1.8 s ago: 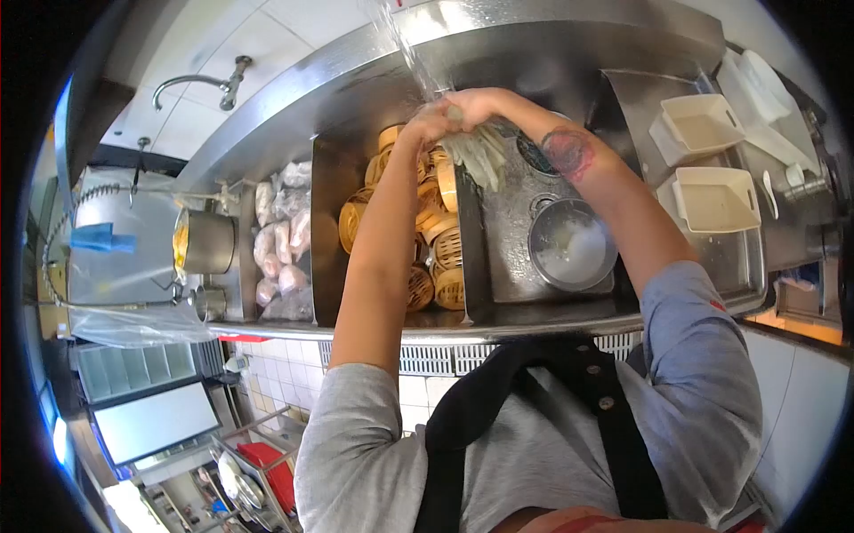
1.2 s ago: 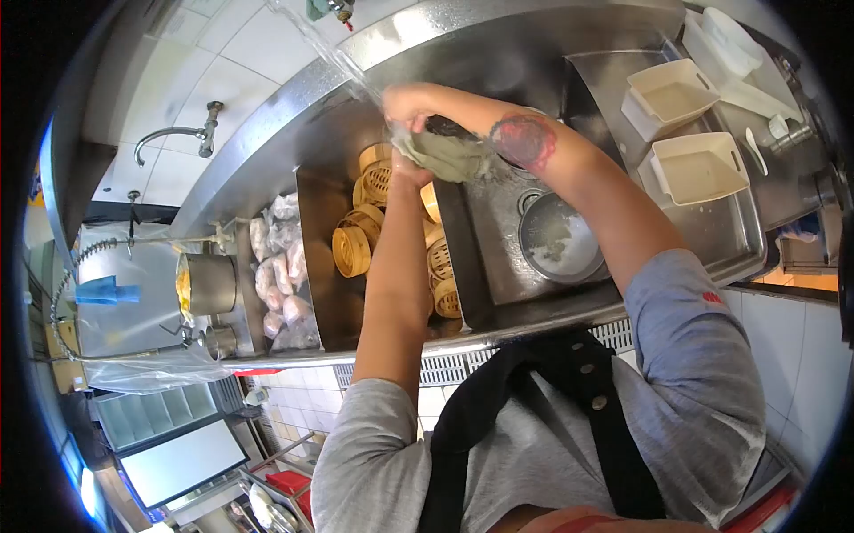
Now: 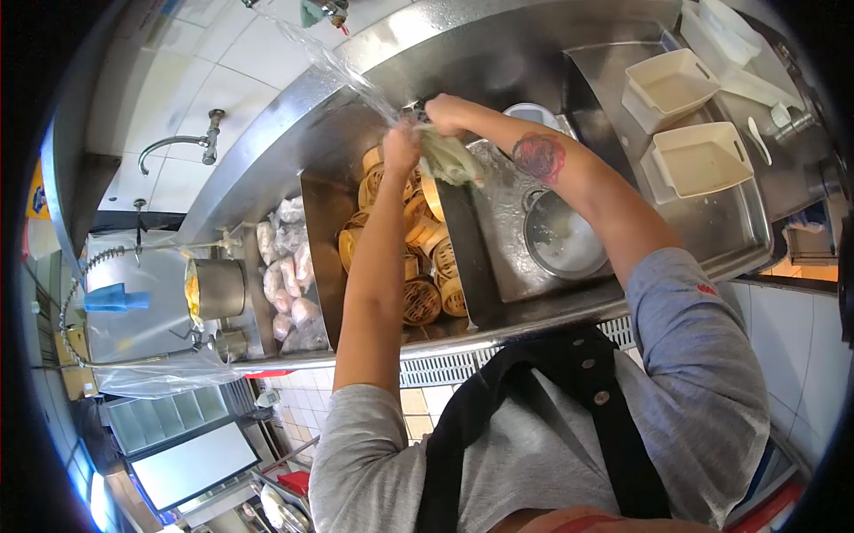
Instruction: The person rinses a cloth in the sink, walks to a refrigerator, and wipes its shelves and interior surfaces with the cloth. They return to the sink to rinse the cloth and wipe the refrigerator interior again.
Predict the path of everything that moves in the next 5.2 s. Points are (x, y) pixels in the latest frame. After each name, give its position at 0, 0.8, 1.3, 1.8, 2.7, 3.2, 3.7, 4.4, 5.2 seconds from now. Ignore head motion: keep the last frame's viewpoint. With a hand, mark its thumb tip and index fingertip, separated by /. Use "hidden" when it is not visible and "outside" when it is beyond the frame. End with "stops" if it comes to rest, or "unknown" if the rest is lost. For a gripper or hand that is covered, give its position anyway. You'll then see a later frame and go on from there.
pale green cleaning cloth: (446, 155) (440, 162) (453, 163) (425, 155) (530, 148) (499, 135) (451, 167) (457, 158) (462, 144)
left hand: (419, 130)/(416, 123) (406, 120)/(426, 131) (426, 145)/(420, 145) (439, 135)/(448, 138) (479, 191)/(477, 186) (490, 138)/(468, 118) (417, 122)/(434, 123) (427, 137)/(438, 131) (436, 117)/(471, 129)
right hand: (446, 132)/(442, 127) (386, 125)/(386, 121) (422, 137)/(426, 123) (447, 158)/(442, 156) (517, 161)/(519, 161) (487, 120)/(474, 120) (381, 121)/(378, 125) (474, 167)/(479, 159) (458, 112)/(449, 131)

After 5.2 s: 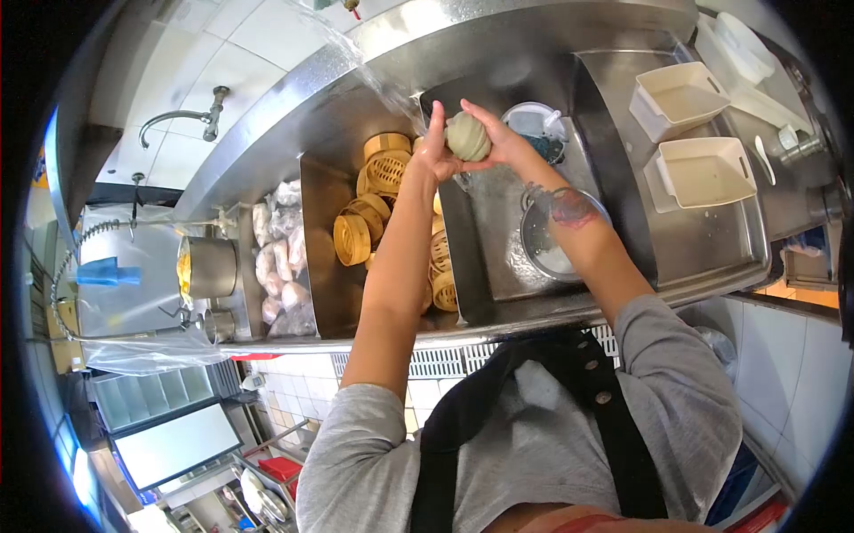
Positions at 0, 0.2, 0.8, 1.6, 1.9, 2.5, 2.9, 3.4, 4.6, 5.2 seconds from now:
pale green cleaning cloth: (466, 136) (464, 138) (463, 150) (417, 108) (435, 124) (411, 121) (438, 154) (441, 177) (319, 426) (257, 436)
left hand: (442, 107)/(476, 121) (463, 126)/(477, 131) (481, 147)/(475, 150) (402, 103)/(419, 96) (420, 124)/(439, 116) (418, 123)/(428, 121) (456, 145)/(460, 150) (461, 169)/(461, 172) (345, 497)/(341, 497) (390, 512)/(399, 513)
right hand: (464, 103)/(453, 122) (449, 113)/(443, 117) (431, 116)/(441, 116) (390, 106)/(383, 112) (373, 43)/(362, 40) (401, 88)/(394, 111) (416, 155)/(405, 160) (422, 167)/(426, 164) (300, 417)/(295, 409) (245, 430)/(243, 426)

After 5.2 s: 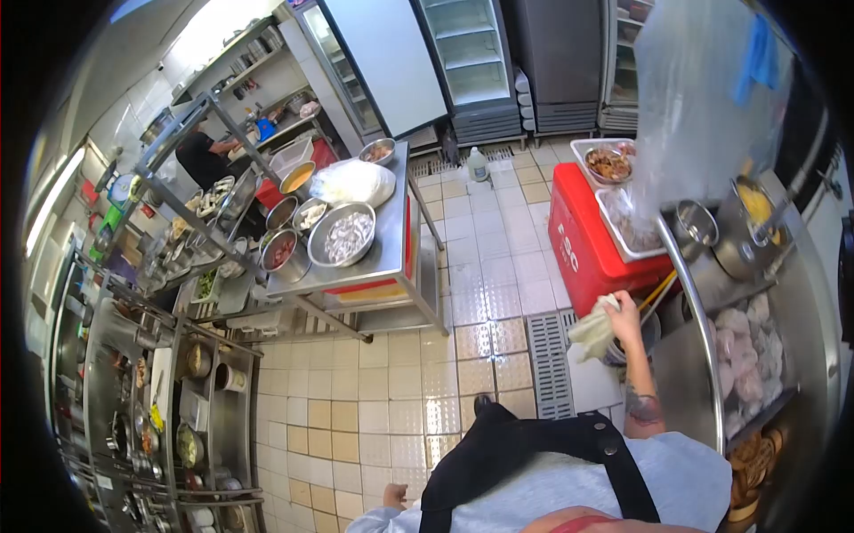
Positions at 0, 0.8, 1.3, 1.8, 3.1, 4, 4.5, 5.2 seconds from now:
pale green cleaning cloth: (595, 328) (555, 165) (493, 85) (504, 65) (471, 23) (447, 35) outside outside
left hand: (409, 488)/(406, 495) (505, 168)/(503, 163) (489, 89)/(489, 88) (503, 56)/(504, 56) (432, 23)/(422, 16) stops
right hand: (607, 304)/(613, 299) (547, 150)/(549, 148) (494, 73)/(495, 73) (511, 60)/(505, 64) (469, 24)/(468, 23) (445, 31)/(445, 33) outside outside/(449, 0)

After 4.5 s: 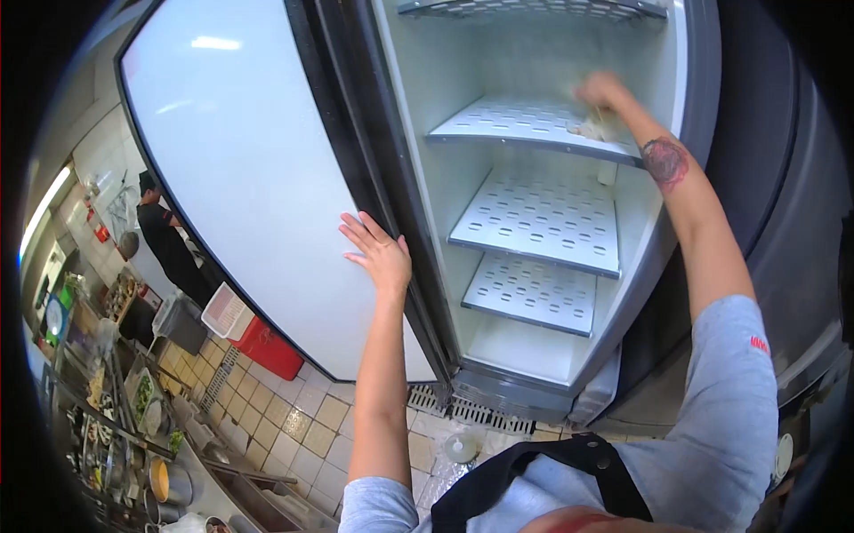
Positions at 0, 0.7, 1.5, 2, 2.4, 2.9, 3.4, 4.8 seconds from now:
pale green cleaning cloth: (599, 123) (549, 102) (450, 196) (594, 211) (543, 185) (463, 244) (589, 205) (563, 202)
left hand: (399, 237)/(359, 213) (398, 234)/(362, 209) (399, 242)/(363, 215) (400, 242)/(363, 215) (402, 240)/(367, 213) (403, 241)/(367, 216) (403, 241)/(369, 215) (411, 231)/(379, 211)
right hand: (570, 84)/(585, 80) (529, 95)/(534, 98) (426, 177)/(426, 176) (580, 194)/(591, 196) (534, 186)/(534, 183) (461, 223)/(461, 230) (579, 193)/(606, 191) (565, 176)/(582, 168)

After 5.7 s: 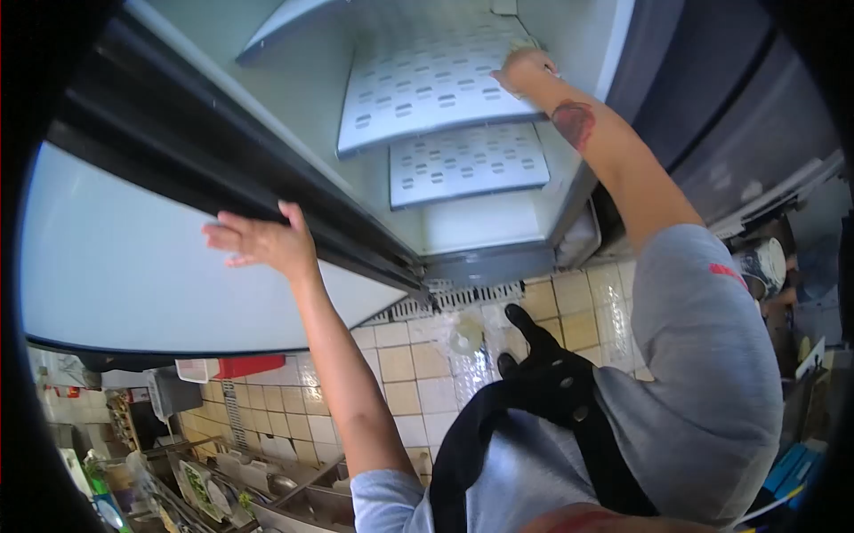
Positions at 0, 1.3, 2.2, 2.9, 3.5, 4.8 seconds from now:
pale green cleaning cloth: (528, 59) (423, 159) (504, 114) (522, 228) (501, 154) (451, 153)
left hand: (283, 203)/(218, 216) (255, 208)/(225, 218) (273, 215)/(250, 234) (277, 214)/(237, 228) (276, 214)/(243, 226) (278, 210)/(251, 228)
right hand: (495, 74)/(525, 73) (412, 173)/(410, 155) (484, 112)/(496, 107) (509, 204)/(520, 200) (501, 106)/(517, 97) (449, 164)/(439, 150)

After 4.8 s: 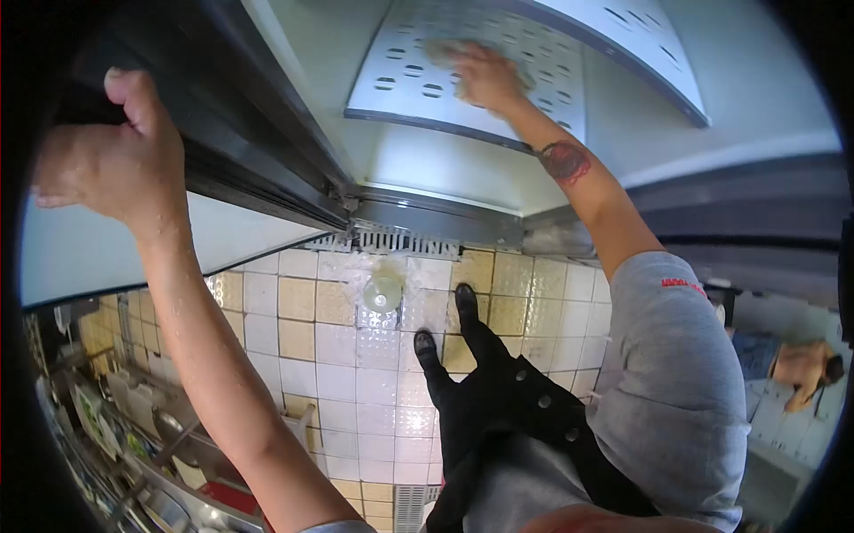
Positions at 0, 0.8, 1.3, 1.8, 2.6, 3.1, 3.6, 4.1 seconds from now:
pale green cleaning cloth: (470, 67) (523, 92) (558, 113) (514, 48) (372, 203) (484, 152) (388, 153) (486, 154)

